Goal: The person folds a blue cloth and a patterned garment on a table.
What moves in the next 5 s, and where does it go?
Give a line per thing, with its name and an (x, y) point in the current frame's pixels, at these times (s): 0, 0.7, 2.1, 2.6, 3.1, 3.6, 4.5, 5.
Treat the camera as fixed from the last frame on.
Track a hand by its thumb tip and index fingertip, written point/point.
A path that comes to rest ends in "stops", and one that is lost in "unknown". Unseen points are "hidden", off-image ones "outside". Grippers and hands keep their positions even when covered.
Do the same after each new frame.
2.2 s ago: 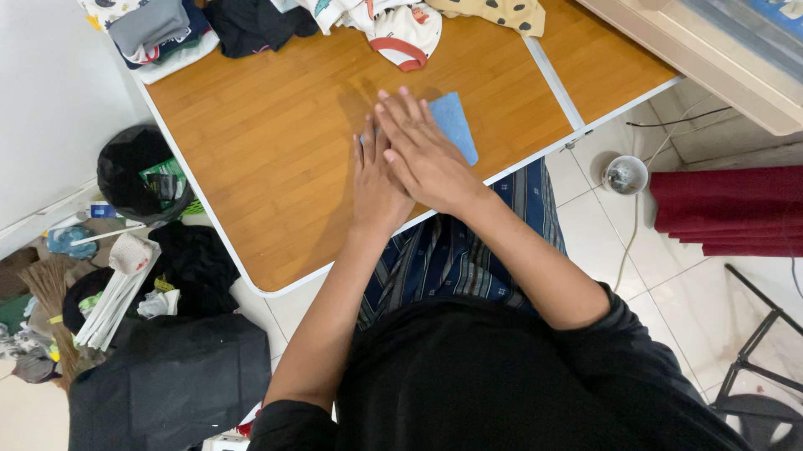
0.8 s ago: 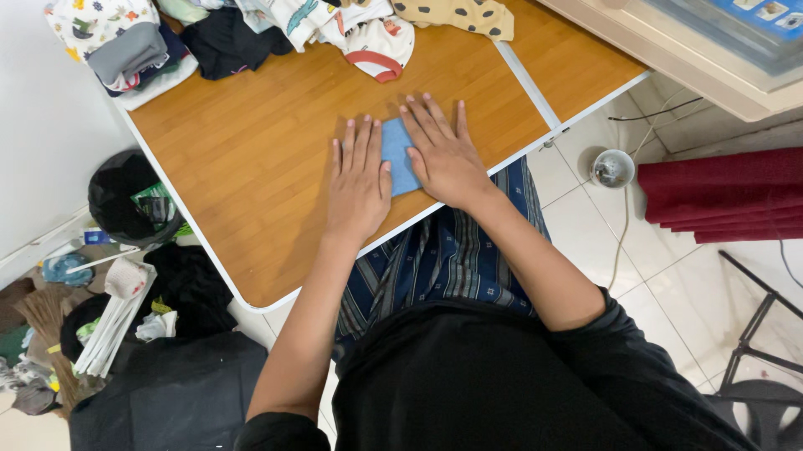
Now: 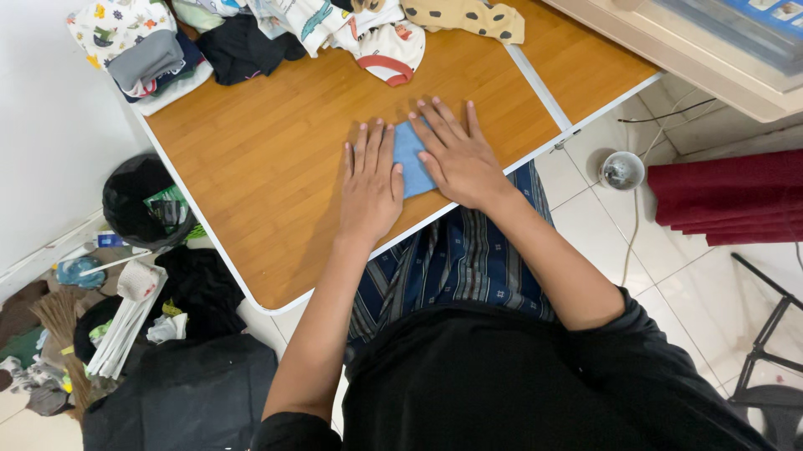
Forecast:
left hand: (399, 166)/(389, 127) (418, 157)/(406, 115) (412, 148)/(392, 111) (405, 160)/(392, 121) (397, 165)/(384, 128) (389, 167)/(377, 120) (414, 166)/(389, 126) (405, 174)/(382, 139)
right hand: (420, 155)/(413, 114) (422, 155)/(415, 112) (421, 155)/(417, 112) (422, 152)/(417, 108) (398, 151)/(393, 114) (438, 178)/(439, 150) (389, 161)/(389, 119) (415, 164)/(410, 118)

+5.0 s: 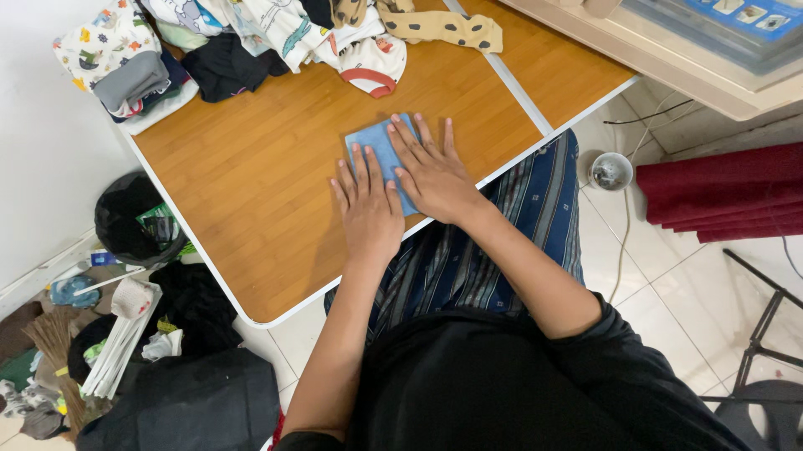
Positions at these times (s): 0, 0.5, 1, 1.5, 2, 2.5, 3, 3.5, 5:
folded blue cloth: (388, 165) (393, 168) (384, 171) (392, 170) (400, 177) (342, 179) (209, 190) (193, 169) (197, 152)
left hand: (390, 182)/(367, 149) (401, 157)/(388, 116) (384, 171)/(369, 133) (383, 174)/(368, 132) (373, 189)/(362, 166) (329, 205)/(321, 170) (212, 220)/(182, 199) (190, 198)/(163, 178) (372, 145)/(364, 112)
right hand: (399, 171)/(393, 127) (399, 168)/(395, 125) (379, 164)/(369, 120) (402, 187)/(400, 141) (438, 175)/(437, 144) (369, 205)/(363, 166) (245, 204)/(228, 175) (227, 184)/(209, 154) (360, 46)/outside

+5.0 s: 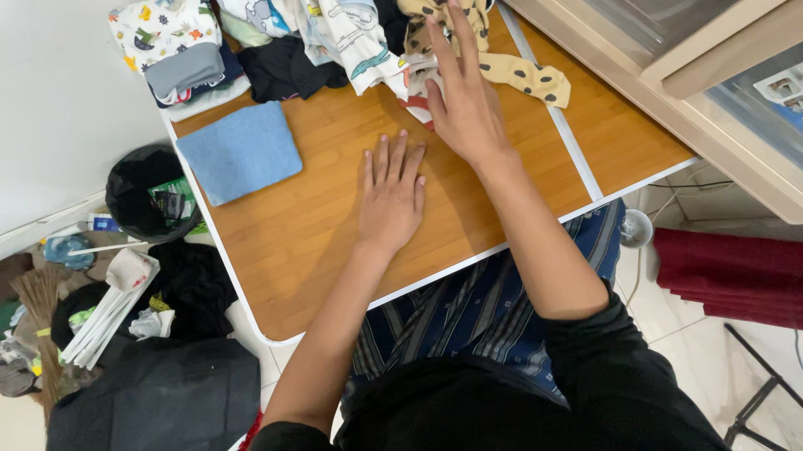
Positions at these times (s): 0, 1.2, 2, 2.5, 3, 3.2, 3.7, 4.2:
yellow spotted baby romper: (462, 38) (470, 131) (410, 210) (415, 209) (426, 205) (435, 203) (472, 216) (457, 226)
left hand: (421, 180)/(420, 145) (445, 190)/(449, 160) (331, 234)/(345, 204) (381, 236)/(382, 194) (385, 221)/(367, 187) (408, 220)/(410, 200) (461, 236)/(460, 223) (432, 214)/(449, 200)
right hand: (435, 84)/(434, 17) (470, 238)/(458, 212) (470, 252)/(447, 234) (467, 184)/(438, 164) (537, 179)/(527, 157) (517, 213)/(511, 197) (477, 242)/(495, 199) (484, 263)/(465, 232)

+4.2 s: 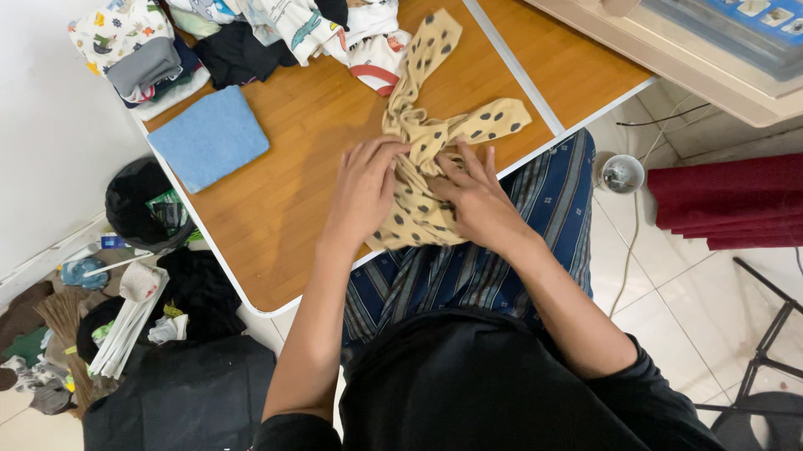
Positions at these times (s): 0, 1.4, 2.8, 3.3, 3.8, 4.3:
yellow spotted baby romper: (420, 178) (413, 165) (388, 161) (394, 162) (390, 185) (397, 174)
left hand: (390, 167)/(404, 150) (393, 170)/(396, 138) (393, 200)/(395, 162) (382, 203)/(380, 160) (355, 233)/(383, 216) (359, 227)/(368, 200)
right hand: (454, 212)/(432, 185) (491, 180)/(476, 161) (498, 158)/(496, 138) (498, 150)/(511, 117) (511, 143)/(511, 127) (536, 139)/(528, 115)

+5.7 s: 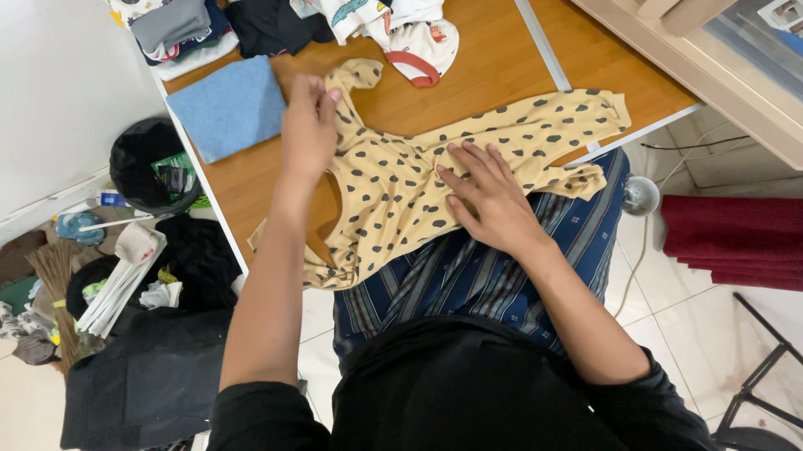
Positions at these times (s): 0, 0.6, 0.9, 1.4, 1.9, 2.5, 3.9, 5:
yellow spotted baby romper: (427, 178) (427, 177) (427, 178) (424, 175) (423, 178) (421, 177) (435, 181) (442, 162)
left hand: (337, 97)/(325, 99) (335, 145)/(318, 112) (317, 163)/(309, 154) (318, 146)/(313, 131) (316, 138)/(314, 123) (323, 143)/(314, 133) (342, 151)/(336, 131) (377, 154)/(347, 112)
right hand: (450, 199)/(439, 169) (472, 167)/(468, 144) (488, 164)/(490, 137) (433, 168)/(429, 156) (340, 125)/(332, 103) (361, 138)/(338, 100) (414, 58)/(416, 54) (543, 121)/(553, 98)

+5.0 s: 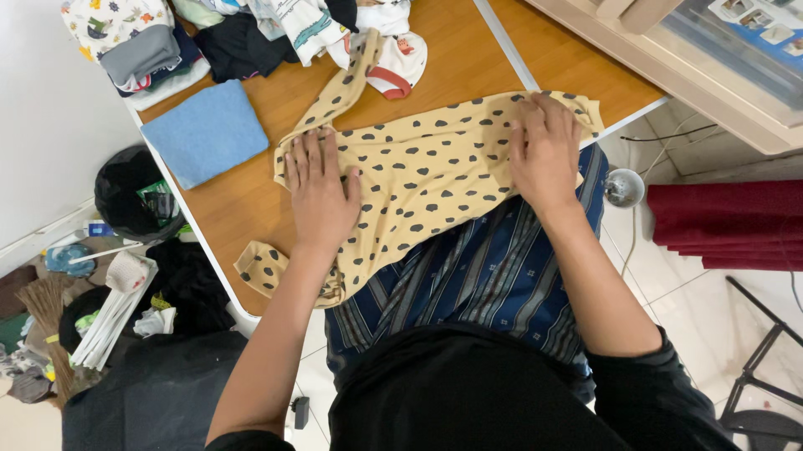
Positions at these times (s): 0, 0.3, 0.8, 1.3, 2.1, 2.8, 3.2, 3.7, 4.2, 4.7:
yellow spotted baby romper: (420, 173) (418, 171) (417, 150) (414, 141) (416, 146) (395, 150) stops
left hand: (355, 169)/(323, 130) (340, 154)/(348, 128) (325, 114)/(333, 102) (328, 102)/(326, 94) (333, 96)/(333, 90) (279, 215)/(279, 211) (270, 213)/(274, 217) (286, 218)/(291, 232) (296, 244)/(293, 232) (285, 225)/(282, 225)
right hand: (515, 126)/(523, 103) (502, 146)/(506, 128) (471, 152)/(467, 131) (397, 208)/(390, 189) (366, 266)/(352, 252) (358, 174)/(346, 164) (331, 181)/(320, 140) stops

